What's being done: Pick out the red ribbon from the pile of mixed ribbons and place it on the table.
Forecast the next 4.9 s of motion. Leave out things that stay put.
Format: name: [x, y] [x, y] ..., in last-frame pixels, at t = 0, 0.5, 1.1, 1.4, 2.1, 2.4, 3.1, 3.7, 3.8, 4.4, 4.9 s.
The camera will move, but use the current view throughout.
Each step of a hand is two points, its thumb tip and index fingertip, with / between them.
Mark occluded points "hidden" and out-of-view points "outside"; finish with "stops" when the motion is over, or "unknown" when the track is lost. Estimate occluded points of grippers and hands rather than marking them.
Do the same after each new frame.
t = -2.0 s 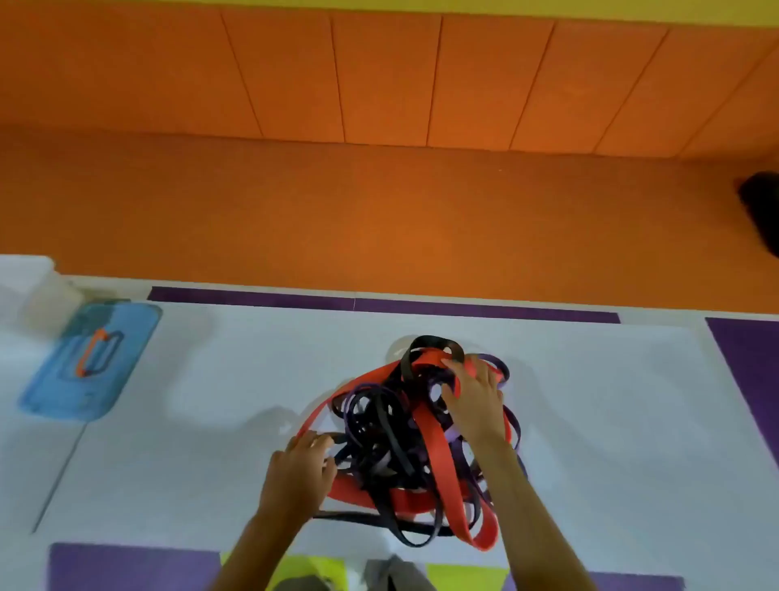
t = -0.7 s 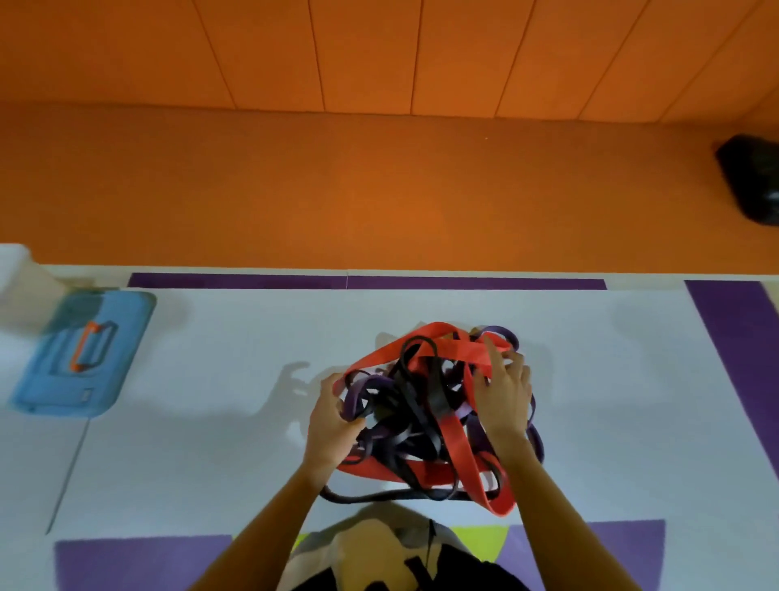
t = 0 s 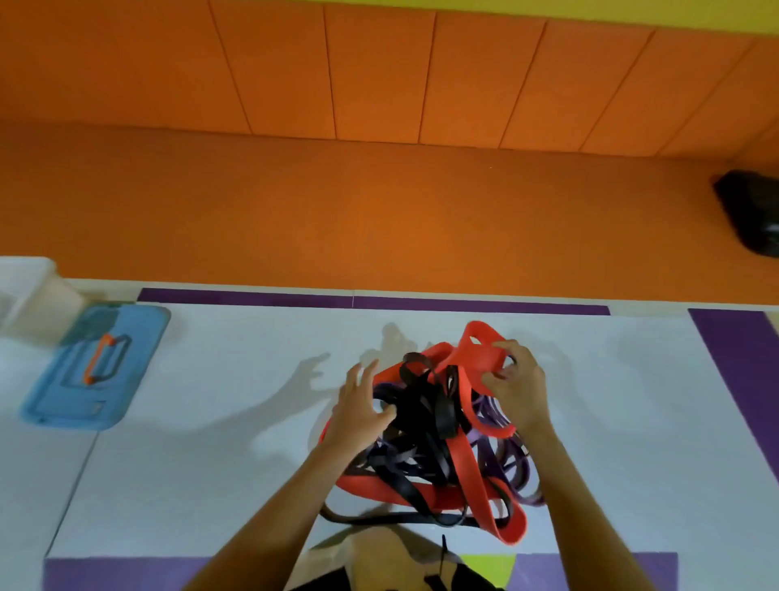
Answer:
red ribbon: [453, 426] [443, 415] [380, 393] [385, 401] [371, 412] [374, 412] [370, 428] [374, 433] [376, 432] [388, 428] [376, 436]
black ribbon bundle: [416, 436] [416, 436] [391, 445] [401, 450] [414, 449] [417, 446] [417, 446] [433, 451] [435, 450] [445, 448] [444, 445]
left hand: [395, 405]/[381, 358] [445, 362]/[435, 325] [336, 346]/[328, 337] [322, 361]/[311, 351] [318, 394]/[310, 385] [334, 393]/[323, 380] [312, 410]/[309, 409] [358, 477]/[336, 474] [413, 496]/[403, 492] [439, 533]/[436, 526] [394, 533]/[396, 519]
right hand: [486, 377]/[488, 350] [442, 342]/[434, 298] [427, 439]/[418, 411] [481, 404]/[476, 389] [551, 424]/[544, 413] [593, 453]/[582, 435] [483, 495]/[496, 493] [506, 521]/[506, 521] [496, 526]/[498, 518] [514, 516]/[512, 507] [507, 463]/[517, 452]

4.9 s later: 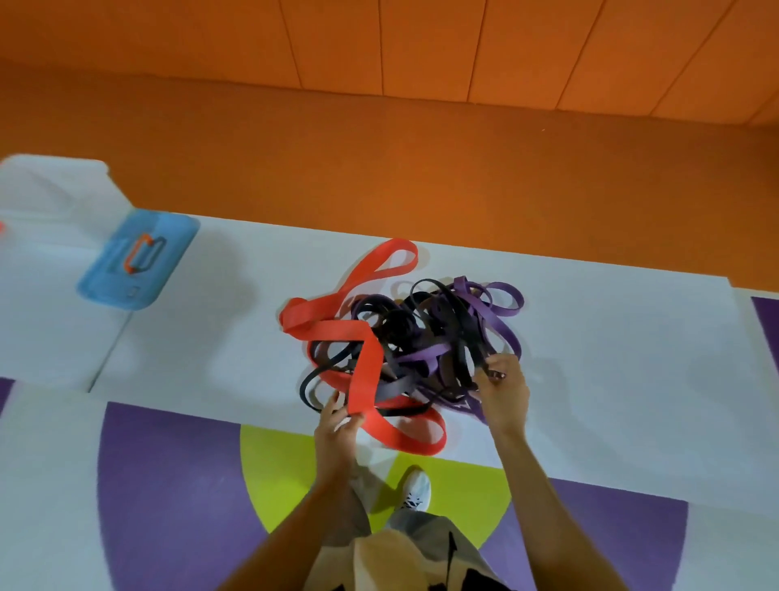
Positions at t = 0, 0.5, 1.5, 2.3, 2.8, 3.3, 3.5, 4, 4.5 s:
red ribbon: [355, 334] [322, 345] [334, 338] [332, 326] [270, 300] [295, 311] [307, 307] [290, 311] [273, 294]
black ribbon bundle: [414, 341] [401, 345] [419, 334] [413, 324] [407, 329] [391, 324] stops
left hand: [362, 419]/[364, 406] [305, 424]/[298, 408] [265, 340]/[261, 327] [299, 311]/[300, 301] [220, 282]/[214, 271] [306, 329]/[304, 298] [314, 344]/[303, 298] [243, 301]/[246, 269] [300, 342]/[311, 312]
right hand: [478, 372]/[489, 363] [378, 429]/[372, 408] [458, 351]/[468, 317] [361, 333]/[367, 328] [365, 344]/[367, 340] [339, 343]/[337, 343] [350, 347]/[345, 344] [345, 347]/[338, 348] [346, 341]/[344, 347]

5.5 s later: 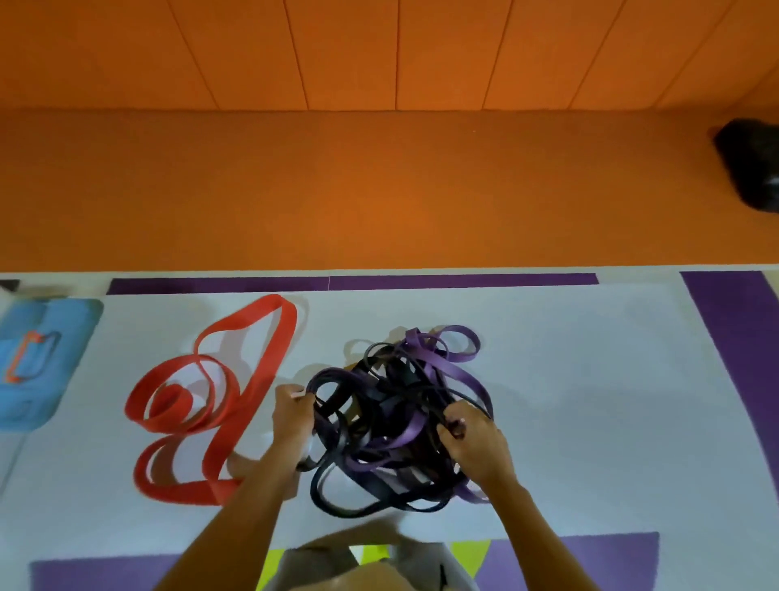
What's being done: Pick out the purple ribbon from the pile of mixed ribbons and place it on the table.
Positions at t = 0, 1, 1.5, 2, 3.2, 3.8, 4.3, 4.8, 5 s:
purple ribbon: [420, 396] [407, 406] [392, 407] [401, 404] [374, 414] [388, 421] [390, 413] [388, 426] [397, 426]
black ribbon bundle: [389, 424] [360, 434] [345, 444] [351, 434] [335, 434] [353, 433] [337, 436] [339, 433] [350, 431]
left hand: [308, 402]/[304, 406] [308, 419]/[313, 416] [301, 403]/[302, 403] [283, 431]/[297, 423] [299, 425]/[295, 407] [320, 421]/[328, 409] [357, 479]/[356, 442] [350, 432]/[344, 425] [346, 412]/[348, 413]
right hand: [439, 425]/[443, 417] [328, 427]/[338, 408] [399, 393]/[396, 378] [335, 461]/[353, 398] [388, 408]/[386, 386] [397, 458]/[410, 439] [387, 443]/[393, 452] [386, 440]/[402, 434] [425, 443]/[442, 457]

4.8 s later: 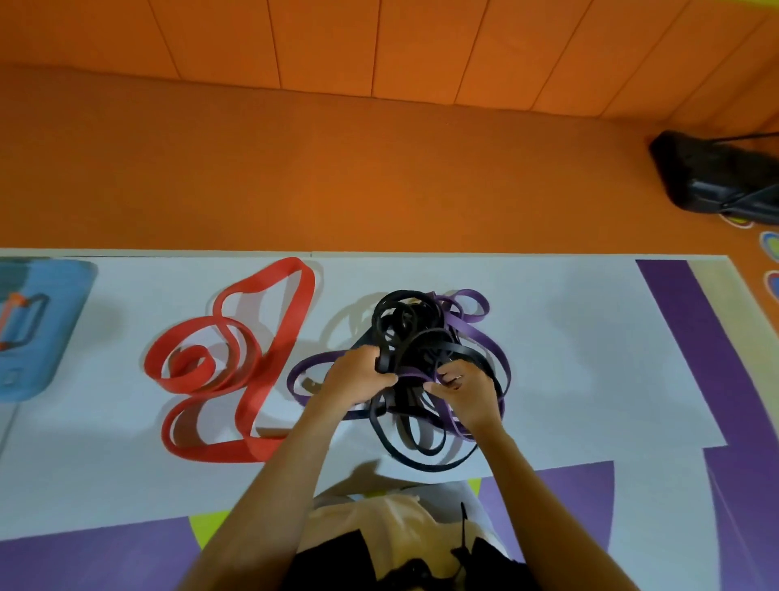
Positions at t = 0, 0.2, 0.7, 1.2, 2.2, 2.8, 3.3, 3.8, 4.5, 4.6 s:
purple ribbon: [426, 372] [432, 373] [439, 369] [432, 379] [426, 378] [412, 367] [396, 350] [425, 348] [462, 367] [464, 365]
black ribbon bundle: [414, 359] [425, 356] [447, 361] [447, 354] [427, 339] [415, 362] [415, 362] [415, 362] [444, 356] [452, 350]
left hand: [394, 377]/[384, 373] [392, 356]/[392, 358] [421, 339]/[428, 338] [438, 314]/[425, 316] [424, 346]/[416, 331] [395, 418]/[409, 421] [288, 353]/[296, 345] [344, 294]/[339, 295] [419, 338]/[423, 330] [428, 337]/[434, 327]
right hand: [423, 385]/[438, 379] [457, 388]/[473, 399] [495, 444]/[506, 435] [495, 367]/[495, 356] [453, 393]/[447, 391] [429, 354]/[416, 350] [433, 348]/[430, 344] [484, 388]/[489, 391] [533, 382]/[531, 383] [528, 386]/[527, 373]

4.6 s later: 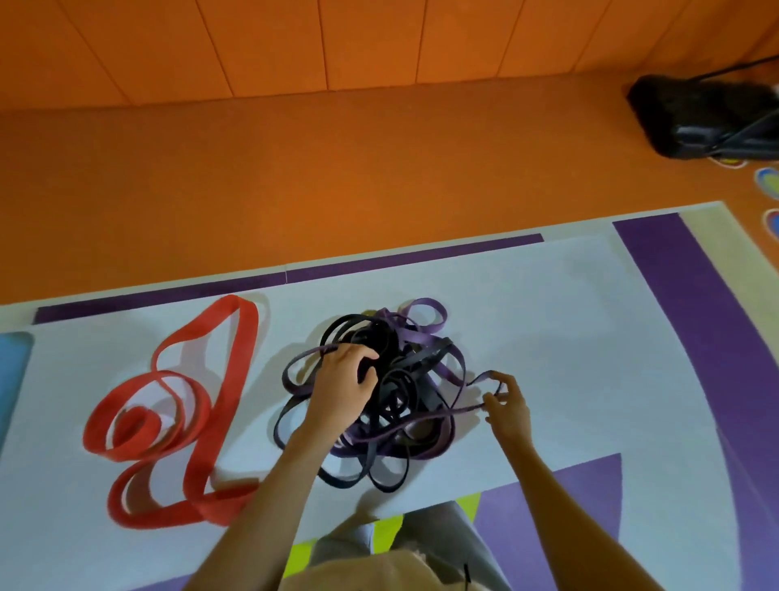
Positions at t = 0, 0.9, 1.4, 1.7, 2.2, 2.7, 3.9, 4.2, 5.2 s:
purple ribbon: [416, 388] [446, 343] [426, 347] [417, 354] [414, 368] [397, 387] [375, 433] [369, 434] [355, 399]
black ribbon bundle: [380, 390] [389, 385] [385, 405] [379, 415] [349, 420] [338, 426] [360, 352] [375, 354] [412, 403]
left hand: [368, 368]/[374, 356] [386, 389]/[392, 378] [350, 392]/[356, 379] [333, 412]/[343, 394] [313, 423]/[292, 387] [270, 427]/[253, 409] [269, 442]/[276, 392] [263, 425]/[263, 375] [322, 410]/[313, 397]
right hand: [488, 398]/[486, 384] [485, 332]/[489, 313] [467, 352]/[464, 333] [404, 335]/[406, 300] [444, 336]/[449, 326] [359, 373]/[366, 334] [377, 326]/[374, 303] [394, 331]/[383, 310] [426, 394]/[434, 360]

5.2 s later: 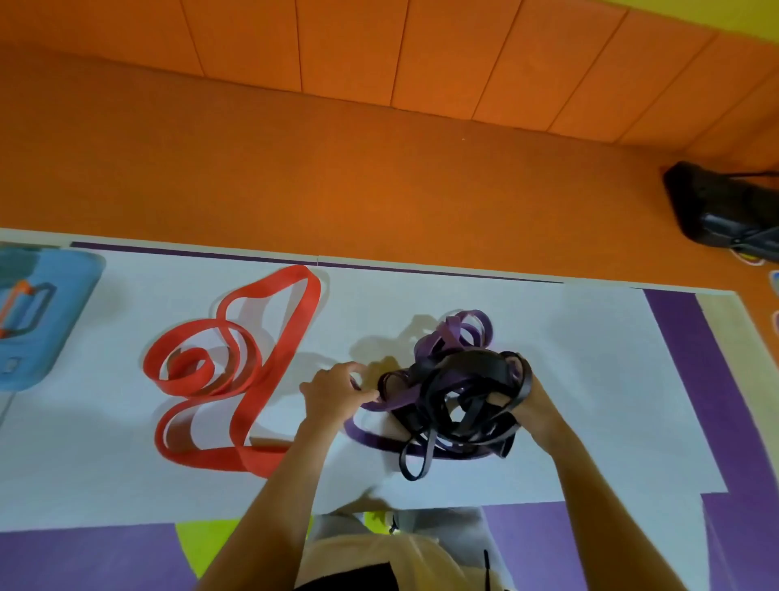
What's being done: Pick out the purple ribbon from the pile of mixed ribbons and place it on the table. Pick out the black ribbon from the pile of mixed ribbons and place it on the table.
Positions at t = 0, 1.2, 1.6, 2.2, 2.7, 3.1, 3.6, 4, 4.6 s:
purple ribbon: [438, 378] [444, 369] [440, 364] [390, 376] [394, 377] [430, 369] [430, 369] [447, 381] [452, 381]
black ribbon bundle: [463, 402] [425, 400] [420, 410] [436, 382] [443, 389] [435, 392] [404, 405] [362, 415] [357, 403]
left hand: [376, 390]/[367, 376] [341, 380]/[342, 349] [349, 366]/[336, 366] [253, 338]/[243, 352] [257, 359]/[232, 366] [462, 410]/[430, 344] [389, 394]/[379, 360] [322, 400]/[334, 368] [318, 382]/[317, 341]
right hand: [483, 395]/[490, 366] [445, 387]/[448, 366] [452, 404]/[450, 388] [474, 353]/[474, 349] [482, 356]/[473, 357] [459, 366]/[455, 345] [427, 370]/[413, 350] [418, 377]/[397, 353] [400, 331]/[403, 326]

